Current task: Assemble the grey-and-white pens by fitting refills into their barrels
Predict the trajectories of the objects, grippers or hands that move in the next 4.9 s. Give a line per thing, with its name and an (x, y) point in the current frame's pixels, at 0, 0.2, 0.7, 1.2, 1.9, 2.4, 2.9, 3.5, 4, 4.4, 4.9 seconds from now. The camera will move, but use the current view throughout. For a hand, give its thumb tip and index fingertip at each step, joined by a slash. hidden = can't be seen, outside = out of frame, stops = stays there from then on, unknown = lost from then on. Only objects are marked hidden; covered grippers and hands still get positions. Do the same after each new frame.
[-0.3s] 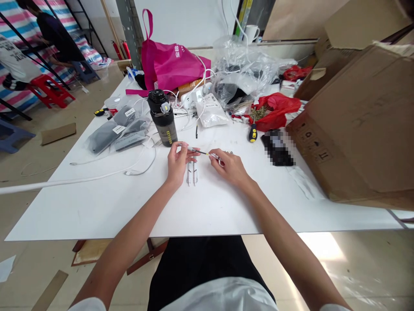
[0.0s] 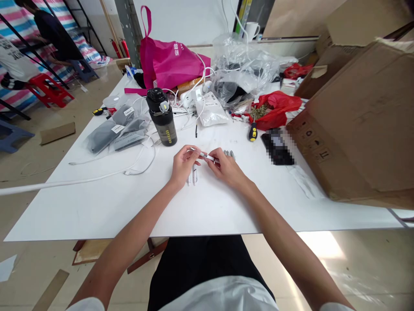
white pen barrel with refill: (212, 158) (212, 158) (211, 157) (211, 157) (211, 159) (209, 158) (208, 157) (212, 153) (229, 150) (253, 148) (254, 154)
grey pen tip section: (201, 154) (202, 154) (203, 154) (204, 154) (203, 158) (203, 158) (199, 156) (203, 156) (221, 158) (240, 161) (240, 160)
left hand: (201, 148)/(199, 151) (201, 149)/(200, 151) (203, 150)/(203, 150) (204, 152)/(204, 151) (202, 160)/(207, 158) (202, 159)/(206, 157) (203, 158)/(205, 155) (208, 159)/(207, 157) (212, 163)/(208, 160) (198, 161)/(196, 146) (190, 157)/(194, 147)
right hand: (207, 161)/(209, 158) (207, 160)/(208, 160) (209, 158)/(208, 159) (208, 159)/(210, 158) (208, 161)/(207, 159) (209, 159)/(208, 161) (210, 156)/(213, 162) (216, 150)/(219, 149) (244, 132)/(237, 142) (277, 127)/(259, 149) (276, 133)/(265, 149)

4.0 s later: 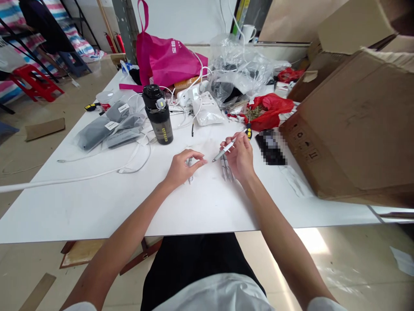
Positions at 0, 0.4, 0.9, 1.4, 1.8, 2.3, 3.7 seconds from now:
white pen barrel with refill: (225, 149) (248, 148) (249, 154) (226, 151) (212, 151) (198, 160) (190, 174)
grey pen tip section: (217, 157) (235, 160) (236, 160) (215, 159) (202, 155) (189, 151) (187, 161)
left hand: (207, 162)/(204, 159) (194, 160)/(192, 145) (186, 156)/(190, 147) (213, 167)/(213, 162) (201, 158)/(202, 160) (185, 152)/(191, 143) (192, 155)/(195, 152)
right hand: (239, 132)/(232, 141) (271, 128)/(253, 149) (269, 134)/(259, 149) (232, 135)/(232, 148) (220, 142)/(211, 152) (201, 169)/(197, 164) (189, 183)/(188, 177)

